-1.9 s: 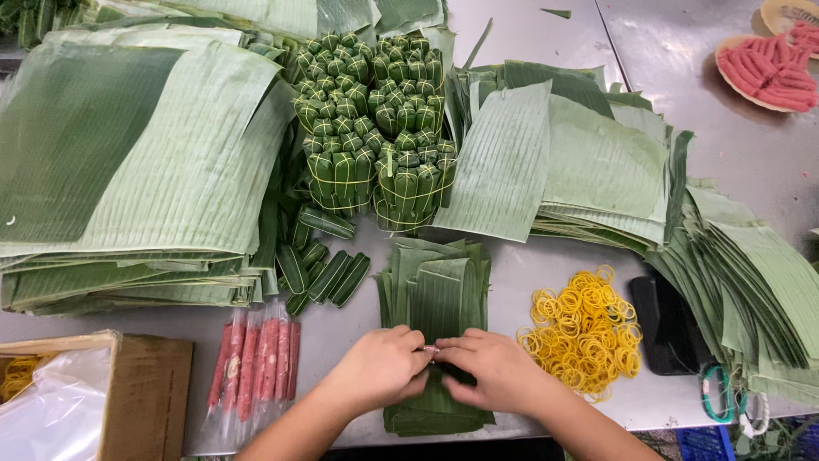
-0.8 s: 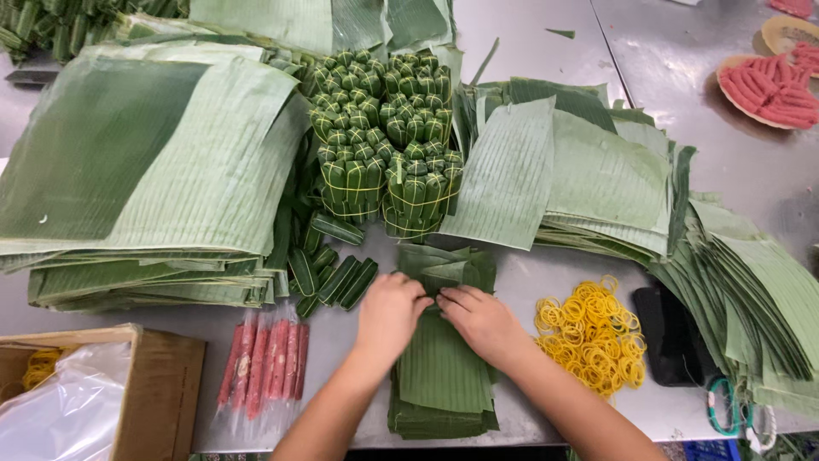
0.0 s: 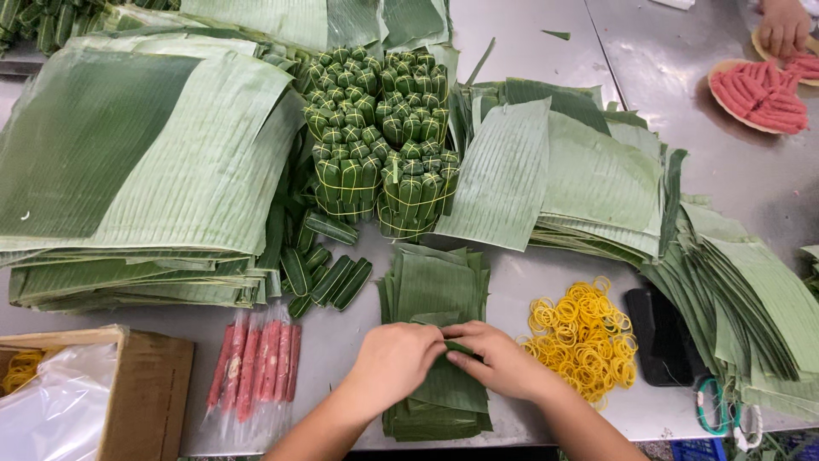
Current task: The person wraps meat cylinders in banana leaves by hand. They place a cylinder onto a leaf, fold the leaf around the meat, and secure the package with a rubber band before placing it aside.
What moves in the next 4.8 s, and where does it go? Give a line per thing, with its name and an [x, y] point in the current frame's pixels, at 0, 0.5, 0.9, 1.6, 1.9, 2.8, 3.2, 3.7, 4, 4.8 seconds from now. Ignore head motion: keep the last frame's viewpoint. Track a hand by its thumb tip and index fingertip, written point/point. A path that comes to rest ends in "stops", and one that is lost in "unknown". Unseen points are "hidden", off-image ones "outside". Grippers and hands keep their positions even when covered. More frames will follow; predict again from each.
banana leaf parcel: [453, 343] [436, 329] [432, 326] [436, 285] [435, 276] [467, 312] [453, 308] [460, 339] [454, 307] [483, 334]
left hand: [439, 356]/[435, 341] [429, 329]/[431, 310] [426, 336]/[425, 320] [426, 300]/[428, 276] [435, 292]/[435, 263] [460, 348]/[462, 265] [463, 349]/[452, 286] [462, 328]/[487, 332] [464, 346]/[470, 291] [481, 376]/[482, 293]
right hand: [451, 360]/[439, 346] [440, 368]/[435, 340] [437, 339]/[434, 320] [445, 308]/[440, 284] [445, 292]/[446, 263] [471, 359]/[470, 286] [463, 330]/[455, 284] [465, 333]/[459, 318] [472, 335]/[466, 306] [540, 318]/[529, 303]

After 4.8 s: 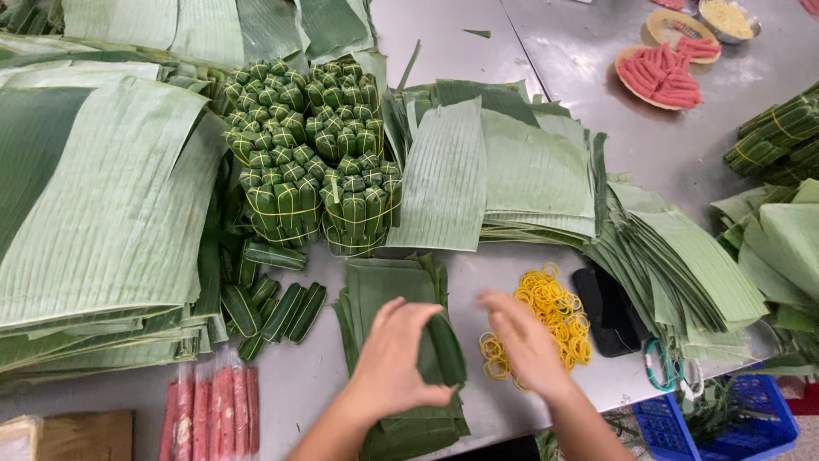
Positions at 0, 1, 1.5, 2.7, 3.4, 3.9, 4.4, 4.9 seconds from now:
banana leaf parcel: [444, 348] [431, 342] [411, 324] [422, 344] [352, 304] [307, 278] stops
banana leaf wrapper: [442, 177] [442, 177] [442, 177] [442, 177] [442, 177] [447, 208] [408, 303] [316, 277]
yellow rubber band: hidden hidden [409, 331] [436, 343] hidden hidden hidden hidden
left hand: [449, 388]/[438, 305] [437, 390]/[427, 302] [421, 372]/[393, 284] [444, 385]/[403, 305] [396, 416]/[393, 318] [321, 288]/[346, 274] [396, 321]/[405, 305] [339, 301]/[378, 287]
right hand: [496, 318]/[483, 304] [482, 334]/[476, 318] [440, 376]/[432, 368] [447, 378]/[413, 355] [426, 311]/[411, 319] [483, 270]/[472, 282] [453, 323]/[441, 314] [435, 335]/[427, 311]

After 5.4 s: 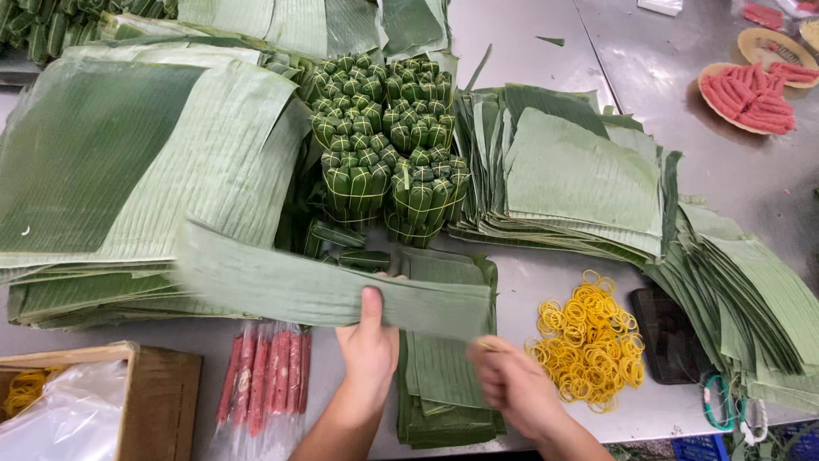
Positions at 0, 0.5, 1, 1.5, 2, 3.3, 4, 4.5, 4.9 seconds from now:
banana leaf wrapper: [333, 288] [280, 265] [511, 375] [450, 390] [491, 297] [474, 312] [477, 310] [475, 301] [467, 284]
left hand: [370, 291]/[373, 273] [357, 293]/[362, 251] [460, 329]/[486, 320] [484, 371]/[481, 363] [363, 335]/[355, 315] [434, 337]/[421, 345] [454, 337]/[452, 326] [452, 334]/[451, 317] [445, 299]/[441, 291]
right hand: [488, 363]/[474, 357] [577, 413]/[572, 401] [523, 378]/[503, 364] [474, 349]/[490, 339] [524, 330]/[519, 317] [478, 343]/[488, 348] [466, 348]/[467, 329] [464, 336]/[463, 319] [463, 308]/[456, 294]

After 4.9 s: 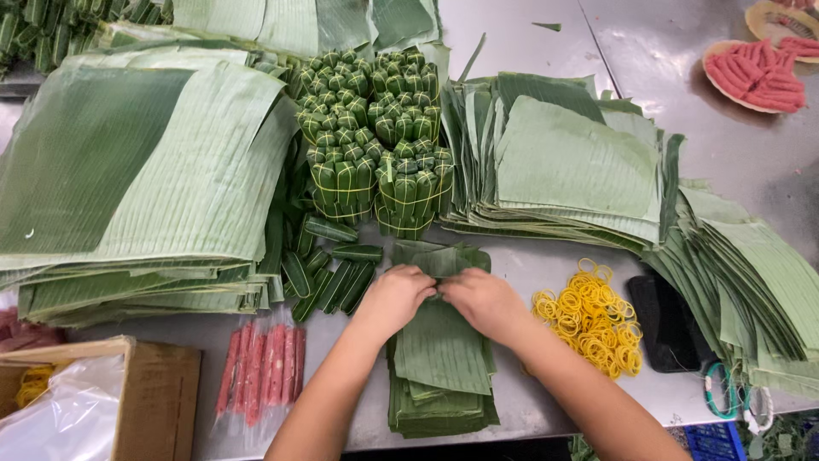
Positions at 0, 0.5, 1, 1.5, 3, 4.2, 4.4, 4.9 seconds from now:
banana leaf wrapper: [438, 275] [431, 330] [447, 319] [446, 319] [436, 316] [467, 336] [463, 338] [472, 334]
left hand: [432, 293]/[429, 285] [441, 396]/[440, 377] [433, 323]/[430, 318] [440, 330]/[435, 313] [447, 316]/[448, 300] [461, 334]/[478, 317] [459, 319]/[480, 338] [465, 374]/[460, 287]
right hand: [450, 301]/[443, 288] [454, 355]/[444, 331] [461, 333]/[462, 306] [450, 335]/[448, 313] [457, 336]/[455, 297] [458, 345]/[452, 321] [461, 325]/[455, 312] [484, 306]/[470, 302]

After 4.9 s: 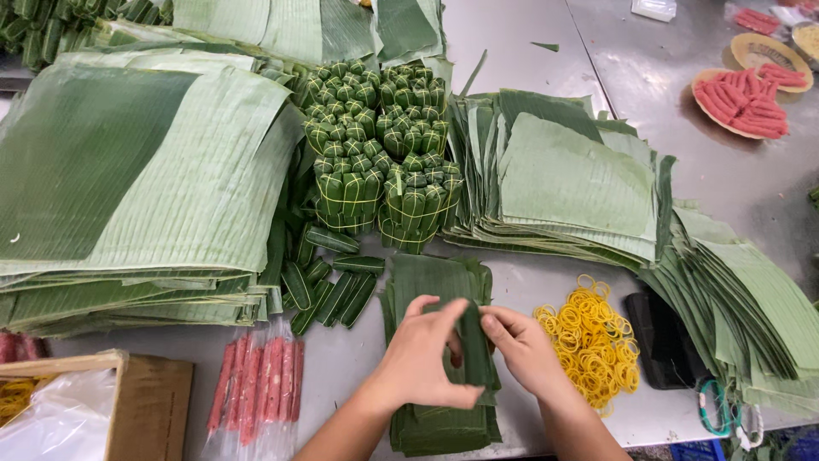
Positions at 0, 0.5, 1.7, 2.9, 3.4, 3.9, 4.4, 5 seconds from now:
banana leaf wrapper: [475, 348] [484, 358] [462, 338] [375, 284] [445, 347] [451, 365] [312, 265] [314, 270]
pale pointed banana leaf: [573, 177] [573, 177] [573, 177] [573, 177] [573, 177] [573, 177] [573, 177] [495, 177]
yellow rubber band: hidden hidden hidden [418, 329] [461, 350] [466, 363] hidden hidden
left hand: [471, 389]/[465, 301] [471, 393]/[485, 307] [463, 382]/[457, 298] [388, 301]/[387, 262] [470, 381]/[428, 304] [442, 423]/[463, 327] [349, 308]/[326, 256] [408, 316]/[414, 270]
right hand: [484, 319]/[468, 315] [494, 329]/[488, 324] [591, 322]/[590, 322] [479, 422]/[464, 407] [469, 377]/[437, 344] [485, 337]/[461, 341] [505, 220]/[512, 208] [509, 302]/[500, 297]

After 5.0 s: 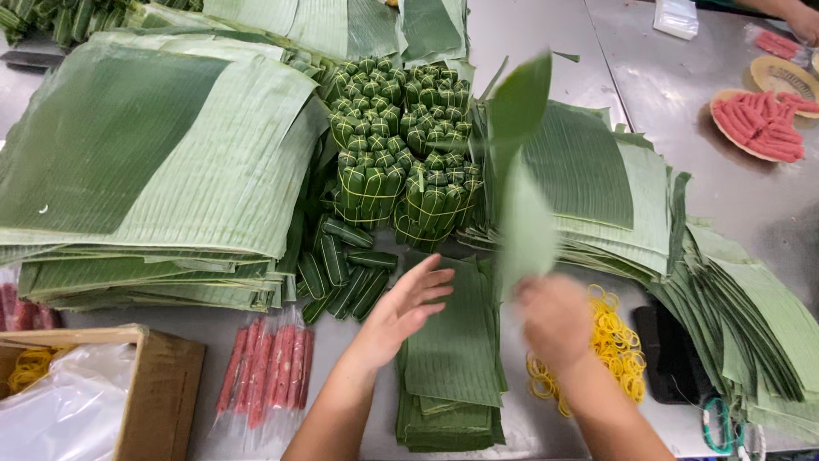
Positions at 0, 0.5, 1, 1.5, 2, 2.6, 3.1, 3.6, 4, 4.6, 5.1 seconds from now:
pale pointed banana leaf: [522, 179] [430, 252] [453, 242] [459, 246] [502, 244] [459, 275] [466, 290] [441, 294] [522, 304] [453, 388] [468, 289]
left hand: [426, 309]/[434, 264] [406, 284]/[418, 274] [363, 246]/[383, 258] [398, 271]/[395, 242] [342, 266]/[366, 255] [426, 303]/[445, 300] [409, 291]/[454, 290] [413, 282]/[442, 286] [463, 323]/[479, 318] [475, 381]/[462, 365] [271, 347]/[255, 343]
right hand: [526, 303]/[518, 297] [502, 291]/[482, 299] [509, 284]/[499, 283] [505, 296]/[500, 295] [528, 294]/[516, 296] [523, 294]/[518, 281] [485, 310]/[489, 300] [507, 335]/[500, 309] [505, 319]/[498, 296] [470, 339]/[492, 349] [486, 335]/[478, 314]

